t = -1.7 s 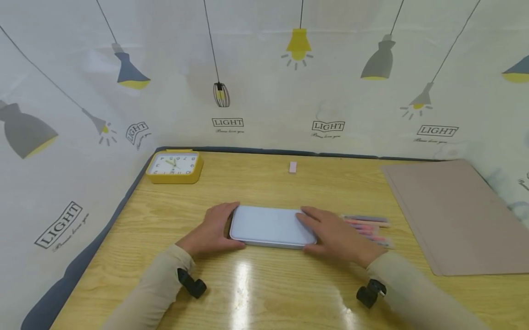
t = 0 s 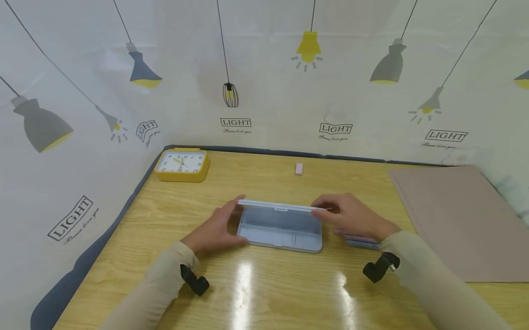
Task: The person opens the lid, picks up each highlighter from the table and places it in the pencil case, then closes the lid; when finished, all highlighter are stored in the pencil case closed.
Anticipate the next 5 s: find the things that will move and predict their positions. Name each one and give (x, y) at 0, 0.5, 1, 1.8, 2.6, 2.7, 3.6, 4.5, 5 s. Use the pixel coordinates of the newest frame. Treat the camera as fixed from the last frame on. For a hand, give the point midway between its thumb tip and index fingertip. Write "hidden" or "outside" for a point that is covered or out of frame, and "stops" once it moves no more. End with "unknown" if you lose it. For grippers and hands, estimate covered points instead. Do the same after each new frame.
grey highlighter: (372, 221) (372, 221) (372, 221) (372, 221) (370, 220) (371, 221) (319, 216) (289, 229) (289, 229)
right hand: (309, 209) (318, 187) (316, 182) (363, 207) (370, 217) (369, 217) (322, 215) (293, 226) (314, 218)

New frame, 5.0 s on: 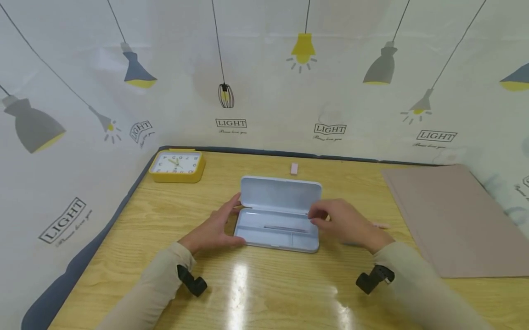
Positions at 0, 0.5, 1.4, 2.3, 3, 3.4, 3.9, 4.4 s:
orange highlighter: (364, 224) (364, 224) (365, 222) (328, 216) (290, 223) stops
right hand: (309, 218) (354, 210) (364, 219) (335, 215) (292, 220) (288, 222) (289, 221) (306, 217)

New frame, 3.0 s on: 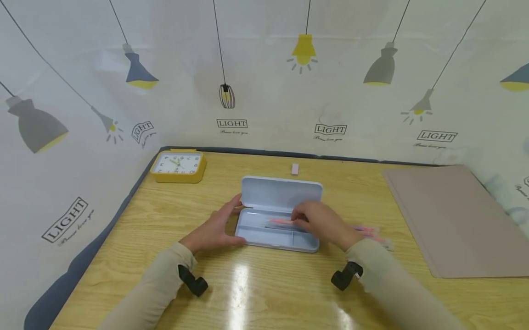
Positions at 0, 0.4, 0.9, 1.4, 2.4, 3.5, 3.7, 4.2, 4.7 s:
purple highlighter: (355, 228) (355, 228) (355, 228) (355, 228) (355, 228) (355, 223) (352, 222) (319, 220) (290, 223)
right hand: (293, 220) (289, 222) (289, 221) (307, 217) (360, 220) (357, 221) (353, 221) (325, 219) (300, 222)

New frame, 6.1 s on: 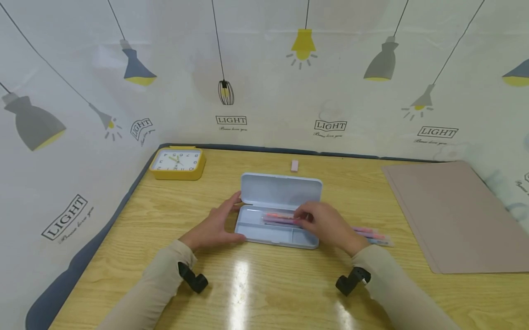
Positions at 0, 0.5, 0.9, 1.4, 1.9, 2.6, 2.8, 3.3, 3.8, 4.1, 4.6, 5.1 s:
pink highlighter: (359, 229) (359, 229) (359, 229) (359, 229) (352, 227) (351, 220) (346, 217) (316, 216) (288, 217) stops
right hand: (295, 219) (318, 209) (345, 211) (358, 222) (356, 223) (356, 219) (351, 217) (326, 216) (301, 217) (296, 219) (298, 219) (307, 215)

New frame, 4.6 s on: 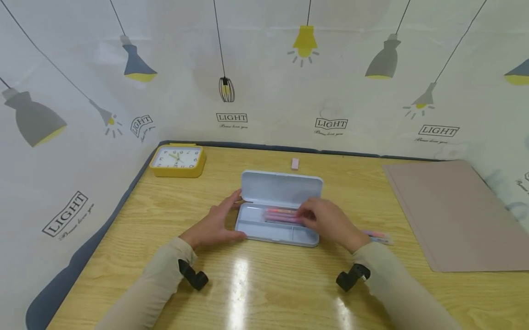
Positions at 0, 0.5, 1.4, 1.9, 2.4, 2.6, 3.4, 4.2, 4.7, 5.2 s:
lilac-pink highlighter: (372, 234) (372, 234) (372, 234) (372, 234) (362, 231) (361, 230) (346, 220) (285, 217) (285, 220) (267, 227)
right hand: (298, 217) (307, 213) (356, 216) (364, 225) (361, 226) (360, 226) (346, 218) (296, 216) (291, 219) (274, 224)

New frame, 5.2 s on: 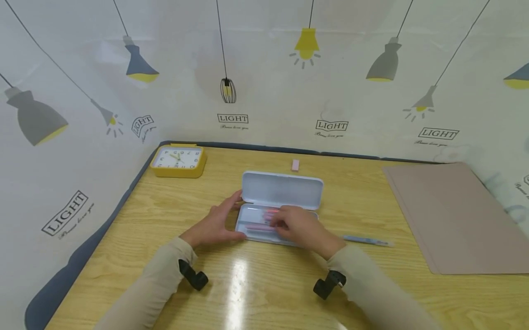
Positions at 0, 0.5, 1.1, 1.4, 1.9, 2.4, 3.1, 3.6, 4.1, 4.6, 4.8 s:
blue highlighter: (367, 240) (367, 240) (367, 240) (367, 240) (367, 240) (367, 240) (366, 239) (359, 234) (312, 222) (274, 223) (264, 226)
right hand: (274, 225) (266, 227) (268, 228) (282, 222) (326, 216) (356, 222) (357, 235) (352, 229) (315, 224) (276, 222) (269, 223)

